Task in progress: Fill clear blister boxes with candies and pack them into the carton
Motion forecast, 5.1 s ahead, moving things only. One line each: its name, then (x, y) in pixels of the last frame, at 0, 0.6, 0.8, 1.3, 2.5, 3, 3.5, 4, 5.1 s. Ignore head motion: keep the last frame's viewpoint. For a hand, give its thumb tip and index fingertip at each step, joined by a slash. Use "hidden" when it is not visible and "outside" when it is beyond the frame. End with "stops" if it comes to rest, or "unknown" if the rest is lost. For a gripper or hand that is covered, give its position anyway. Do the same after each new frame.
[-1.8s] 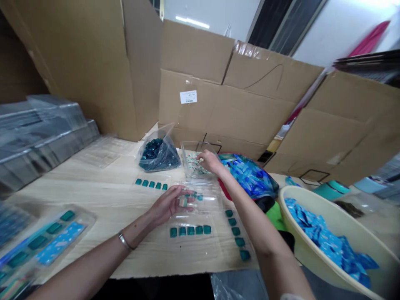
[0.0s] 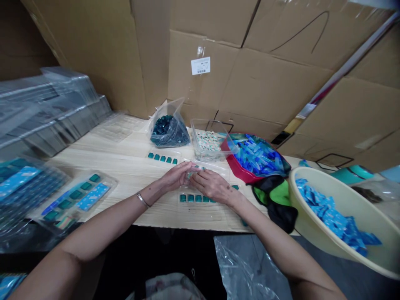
clear blister tray: (198, 173) (196, 174) (200, 173) (204, 175) (204, 173) (206, 171) (210, 185) (139, 219) (126, 233)
small striped candy: (188, 177) (189, 175) (189, 175) (191, 175) (190, 174) (192, 174) (196, 193) (122, 239) (103, 258)
blue plastic stick: hidden hidden hidden hidden (209, 161) (210, 162) (206, 169) (134, 194) (126, 208)
blue sachet: hidden hidden hidden hidden hidden hidden (225, 180) (152, 212) (137, 230)
clear insert with five green candies: (162, 158) (162, 158) (162, 158) (162, 158) (162, 158) (162, 158) (162, 158) (162, 158) (130, 210)
left hand: (193, 165)/(197, 165) (193, 165)/(197, 166) (192, 164)/(197, 164) (193, 165)/(196, 164) (193, 165)/(198, 164) (193, 164)/(198, 165) (193, 180)/(195, 179) (111, 229)/(119, 218) (75, 244)/(100, 235)
right hand: (196, 183)/(191, 182) (196, 185)/(187, 182) (200, 187)/(189, 182) (232, 140)/(229, 134) (289, 177)/(281, 171) (337, 200)/(328, 199) (241, 179)/(241, 178) (189, 180)/(185, 179) (132, 199)/(137, 192)

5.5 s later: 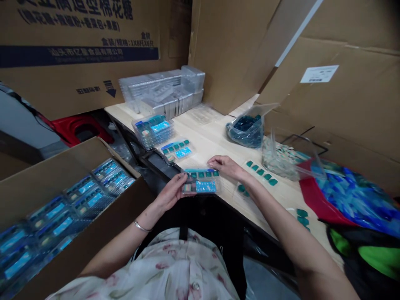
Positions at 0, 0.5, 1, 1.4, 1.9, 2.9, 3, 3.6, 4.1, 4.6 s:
clear blister tray: (200, 183) (184, 160) (176, 149) stops
small striped candy: (187, 188) (172, 168) (169, 156) hidden hidden hidden hidden hidden hidden hidden
blue plastic stick: (200, 171) (183, 149) (173, 141) hidden hidden (169, 140) stops
blue sachet: (206, 187) (191, 163) (182, 150) stops
clear insert with five green candies: (201, 174) (184, 153) (175, 144) stops
clear blister tray: hidden hidden hidden hidden hidden (257, 171) (257, 164) (279, 164) (273, 168) (274, 168)
left hand: (186, 175)/(189, 176) (170, 157)/(169, 162) (167, 147)/(166, 159) (175, 140)/(169, 148) (218, 125)/(216, 121) (231, 174)/(240, 175) (235, 165)/(236, 154) (268, 150)/(265, 150) (262, 153)/(260, 152) (261, 153)/(260, 153)
right hand: (209, 165)/(209, 165) (199, 145)/(198, 143) (186, 135)/(186, 141) (202, 143)/(202, 141) (238, 199)/(232, 201) (278, 165)/(279, 158) (285, 169)/(290, 162) (316, 155)/(307, 153) (297, 152)/(290, 151) (294, 150)/(290, 151)

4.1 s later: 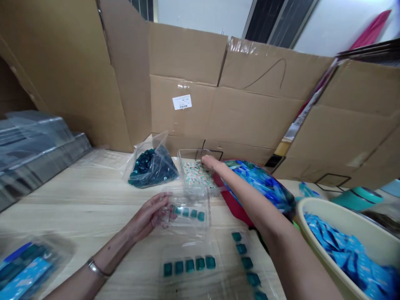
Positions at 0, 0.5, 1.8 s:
right hand: (206, 165)/(203, 166) (203, 165)/(202, 167) (191, 167)/(189, 168)

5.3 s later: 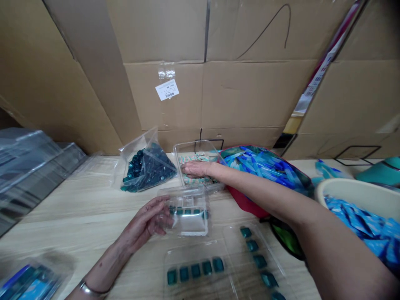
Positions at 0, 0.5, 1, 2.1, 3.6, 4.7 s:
clear blister tray: (186, 212) (187, 211) (187, 212) (175, 244) outside outside
small striped candy: hidden hidden hidden (168, 235) outside outside
left hand: (165, 205)/(169, 197) (164, 205)/(168, 197) (165, 205)/(169, 197) (152, 233)/(159, 222) outside/(145, 285) outside/(159, 290)
right hand: (188, 176)/(188, 177) (187, 173)/(183, 174) (186, 173)/(183, 172) (165, 253)/(169, 228) outside outside

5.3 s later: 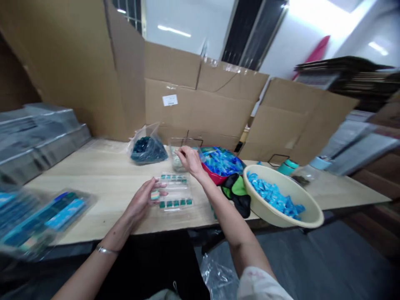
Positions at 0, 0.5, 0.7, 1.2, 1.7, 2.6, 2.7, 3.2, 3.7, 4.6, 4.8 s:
clear blister tray: (171, 195) (172, 194) (172, 196) (177, 201) (179, 211) (165, 218) (160, 221) (110, 249) (115, 246) (107, 251) (104, 255)
small striped candy: (155, 196) (153, 195) (156, 199) (159, 209) (158, 217) (149, 228) (138, 235) (84, 278) (96, 267) (102, 266) (101, 269)
blue plastic stick: hidden hidden hidden (177, 188) (180, 194) (164, 203) (159, 204) (105, 231) (111, 226) (99, 237) (100, 236)
blue sachet: hidden hidden hidden hidden hidden (174, 219) (167, 222) (122, 244) (129, 239) (129, 239) (131, 232)
clear insert with five green candies: (176, 203) (176, 203) (176, 203) (176, 203) (176, 203) (176, 203) (176, 203) (176, 203) (174, 207) (118, 211) (111, 228)
left hand: (157, 180)/(161, 180) (156, 179)/(160, 179) (157, 182)/(162, 183) (162, 191)/(165, 190) (162, 197)/(167, 199) (149, 206)/(156, 205) (140, 210)/(147, 209) (84, 251)/(91, 247) (85, 246)/(102, 240) (77, 250)/(102, 242) (86, 250)/(105, 241)

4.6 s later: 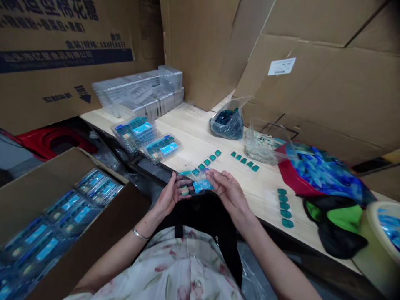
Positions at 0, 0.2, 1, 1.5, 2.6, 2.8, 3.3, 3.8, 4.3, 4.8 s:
clear blister tray: (195, 184) (196, 185) (197, 185) (188, 180) (163, 142) stops
small striped candy: (185, 191) (186, 192) (179, 190) (175, 189) (155, 154) stops
blue plastic stick: (191, 172) (192, 172) (196, 171) (188, 167) (159, 137) stops
blue sachet: (202, 186) (207, 182) (204, 186) (197, 184) (169, 145) stops
clear insert with five green candies: (207, 163) (201, 171) (197, 176) (189, 174) (160, 141) stops
clear blister tray: hidden hidden hidden hidden hidden hidden hidden (207, 119) (224, 141) (258, 166)
left hand: (175, 173)/(185, 177) (181, 176)/(188, 177) (183, 178)/(188, 178) (174, 175)/(176, 172) (144, 142)/(141, 159) (177, 145)/(172, 152) (215, 117)/(212, 114) (213, 119)/(211, 116) (206, 149)/(208, 155) (232, 163)/(231, 154)
right hand: (215, 174)/(222, 174) (204, 184)/(208, 186) (202, 186)/(192, 192) (212, 176)/(209, 171) (189, 140)/(190, 138) (217, 162)/(219, 167) (231, 185)/(227, 180) (229, 187)/(226, 181) (254, 170)/(248, 160) (278, 176)/(273, 166)

